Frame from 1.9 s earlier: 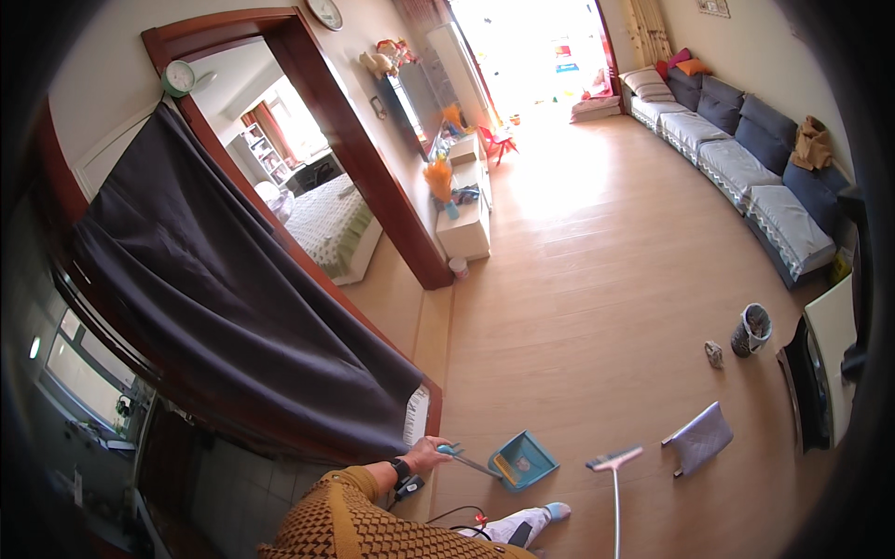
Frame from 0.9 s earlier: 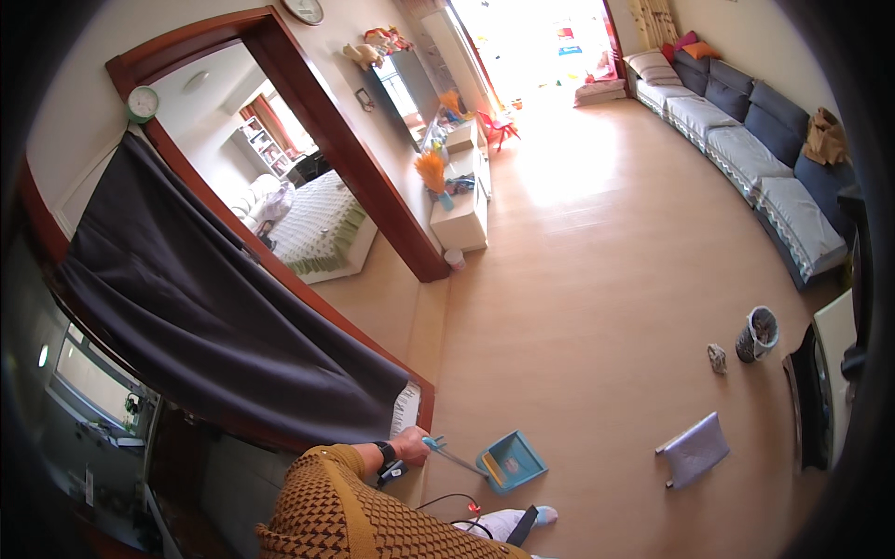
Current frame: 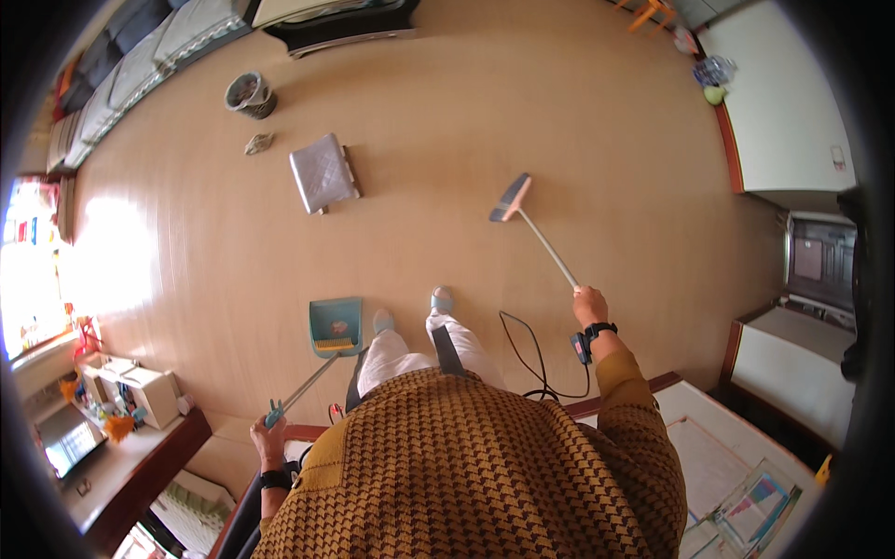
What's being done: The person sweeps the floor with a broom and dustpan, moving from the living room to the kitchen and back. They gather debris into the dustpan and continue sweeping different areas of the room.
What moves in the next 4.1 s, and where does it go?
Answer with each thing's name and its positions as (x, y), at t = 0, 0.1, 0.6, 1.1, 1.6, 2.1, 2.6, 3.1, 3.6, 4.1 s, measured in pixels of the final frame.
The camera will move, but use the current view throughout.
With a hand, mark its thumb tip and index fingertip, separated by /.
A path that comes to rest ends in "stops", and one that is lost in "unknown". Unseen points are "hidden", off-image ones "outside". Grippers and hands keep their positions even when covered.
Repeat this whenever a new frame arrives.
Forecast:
teal long-handled dustpan: (336, 327) (347, 313) (417, 224) (403, 121) (382, 120) (389, 102) (377, 56) (366, 49) (396, 23) outside
pink broom with silver handle: (516, 204) (538, 208) (505, 254) (538, 139) (384, 67) (510, 103) (550, 69) (339, 18) (439, 16) (624, 77)
left hand: (280, 418)/(277, 424) (280, 402)/(276, 407) (293, 310)/(289, 309) (309, 205)/(303, 201) (306, 187)/(299, 188) (308, 150)/(298, 154) (314, 104)/(304, 110) (295, 99)/(289, 104) (315, 41)/(310, 44) outside
right hand: (576, 290)/(578, 294) (587, 304)/(590, 307) (591, 341)/(597, 343) (599, 248)/(604, 259) (475, 115)/(477, 121) (592, 188)/(595, 196) (621, 134)/(624, 142) (433, 32)/(430, 36) (530, 56)/(532, 63) (652, 122)/(654, 131)

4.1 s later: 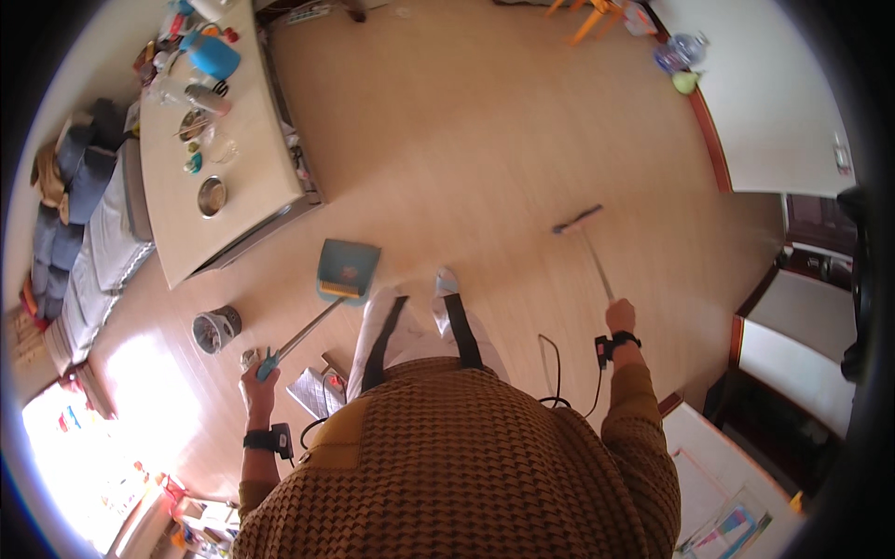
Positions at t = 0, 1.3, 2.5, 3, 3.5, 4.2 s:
teal long-handled dustpan: (347, 271) (330, 199) (323, 162) (306, 137) (309, 138) (295, 140)
pink broom with silver handle: (580, 225) (418, 101) (324, 58) (308, 71) (324, 131) (294, 91)
left hand: (277, 370)/(273, 364) (271, 313)/(264, 307) (304, 256)/(297, 260) (292, 209)/(287, 220) (295, 203)/(290, 213) (293, 205)/(287, 213)
right hand: (612, 303)/(615, 311) (529, 165)/(534, 171) (480, 83)/(486, 79) (415, 70)/(420, 71) (475, 74)/(490, 77) (388, 74)/(395, 75)

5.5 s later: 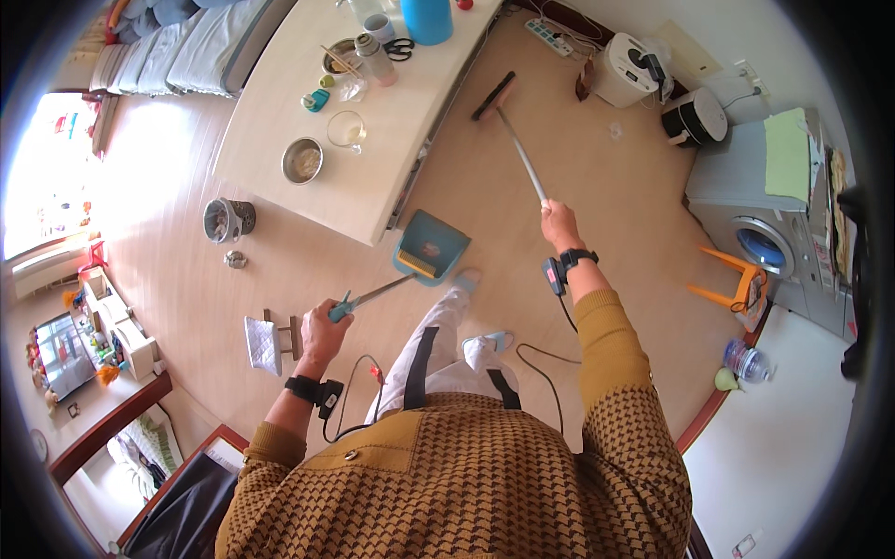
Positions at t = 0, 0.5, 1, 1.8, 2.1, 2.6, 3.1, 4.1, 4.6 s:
teal long-handled dustpan: (431, 249) (429, 252) (456, 265) (479, 297) (487, 294) (575, 271) (697, 285) (727, 370) (733, 397)
pink broom with silver handle: (496, 102) (449, 215) (533, 212) (614, 445) (665, 371) (692, 262) (662, 400) (708, 383) (642, 478)
left hand: (351, 317)/(340, 309) (353, 311)/(343, 303) (340, 308)/(333, 303) (372, 287)/(362, 289) (376, 274)/(368, 274) (512, 219)/(500, 215) (693, 227)/(690, 216) (756, 328)/(754, 321) (758, 358)/(757, 351)
right hand: (544, 208)/(546, 211) (570, 323)/(571, 326) (555, 334)/(554, 333) (565, 478)/(561, 481) (603, 444)/(600, 444) (663, 348)/(658, 347) (604, 455)/(600, 456) (653, 433)/(650, 432) (615, 494)/(609, 495)

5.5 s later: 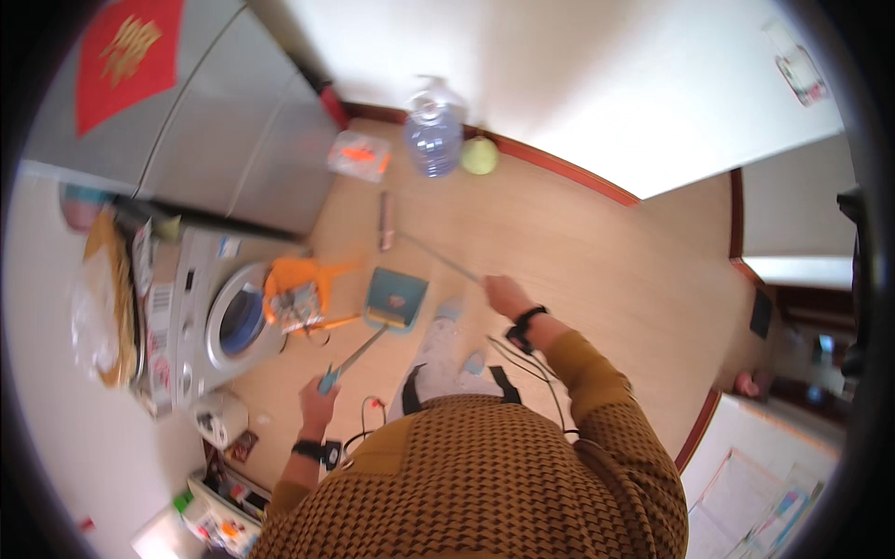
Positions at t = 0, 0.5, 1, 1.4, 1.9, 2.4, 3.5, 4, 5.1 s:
teal long-handled dustpan: (394, 300) (427, 278) (528, 256) (556, 243) (565, 226) (575, 239) (692, 264) (701, 256) (690, 290)
pink broom with silver handle: (390, 225) (488, 223) (630, 332) (664, 290) (586, 180) (663, 228) (727, 345) (728, 220) (688, 420)
left hand: (336, 388)/(328, 379) (329, 338)/(321, 330) (425, 272)/(414, 267) (469, 257)/(457, 251) (487, 229)/(477, 225) (510, 182)/(502, 178) (671, 226)/(663, 217) (686, 226)/(680, 216) (700, 225)/(699, 219)
right hand: (491, 289)/(491, 292) (557, 330)/(556, 332) (611, 430)/(608, 434) (656, 391)/(653, 395) (631, 260)/(630, 269) (651, 322)/(647, 328) (681, 437)/(672, 442) (720, 304)/(717, 307) (652, 468)/(643, 471)

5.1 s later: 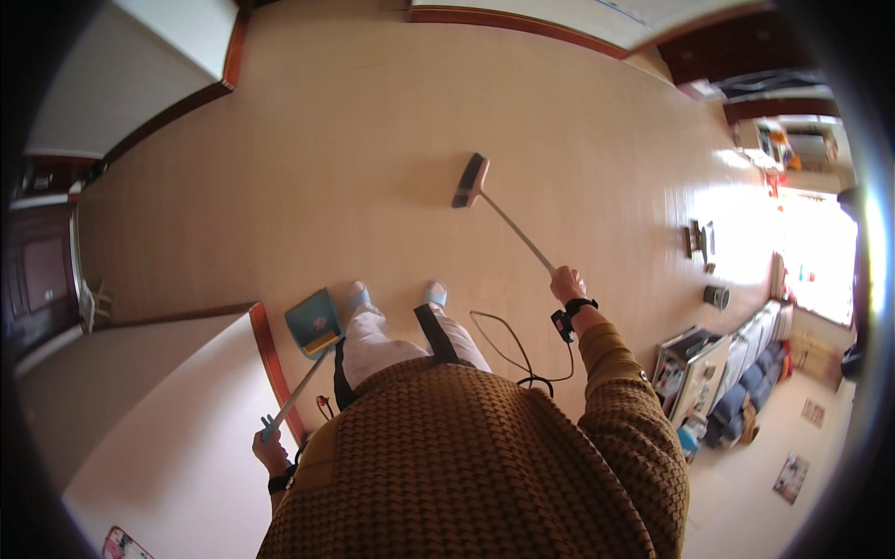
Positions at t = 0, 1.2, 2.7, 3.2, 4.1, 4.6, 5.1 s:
teal long-handled dustpan: (315, 324) (439, 137) (512, 137) (526, 115) (560, 91) (573, 97) (581, 132)
pink broom with silver handle: (475, 184) (522, 164) (595, 270) (615, 146) (621, 179) (649, 184) (675, 295)
left hand: (275, 428)/(272, 430) (323, 185)/(313, 182) (436, 86)/(429, 79) (449, 85)/(441, 78) (506, 68)/(498, 60) (518, 68)/(509, 61) (538, 89)/(533, 81)
right hand: (552, 271)/(556, 275) (606, 265)/(607, 265) (572, 339)/(573, 344) (604, 240)/(604, 242) (613, 235)/(616, 236) (643, 272)/(643, 272) (665, 324)/(663, 323)

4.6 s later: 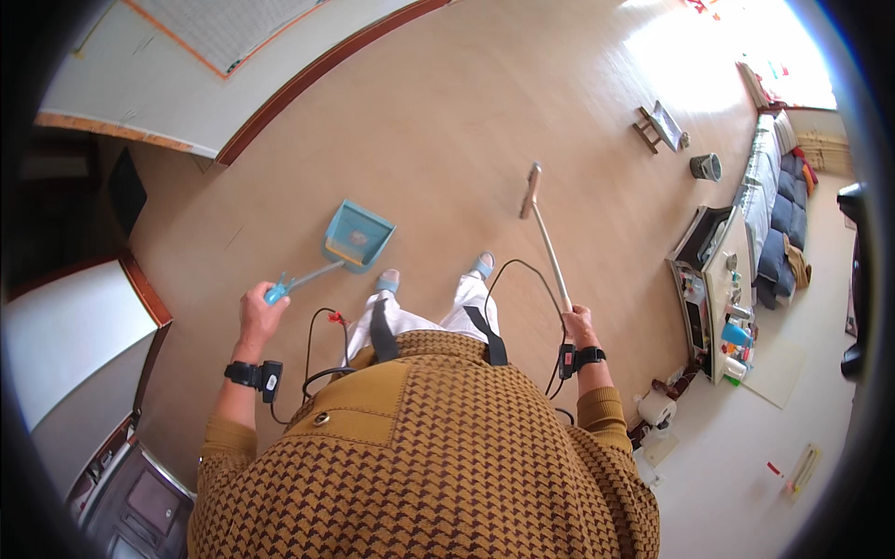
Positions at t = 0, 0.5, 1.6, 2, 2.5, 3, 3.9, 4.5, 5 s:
teal long-handled dustpan: (358, 236) (408, 229) (367, 224) (364, 220) (378, 189) (378, 200) (361, 219) (368, 245) (395, 254)
pink broom with silver handle: (533, 194) (635, 268) (452, 136) (467, 63) (432, 27) (409, 103) (317, 148) (398, 150) (418, 165)
left hand: (285, 299)/(276, 293) (315, 292)/(306, 286) (325, 296)/(317, 293) (343, 307)/(335, 306) (362, 282)/(353, 278) (357, 279)/(348, 277) (356, 313)/(347, 310) (352, 314)/(345, 312) (395, 332)/(389, 333)
right hand: (561, 315)/(563, 313) (631, 310)/(628, 311) (561, 195)/(560, 197) (558, 113)/(556, 112) (506, 53)/(507, 52) (544, 95)/(536, 95) (432, 94)/(419, 90) (561, 118)/(545, 109) (552, 157)/(545, 153)

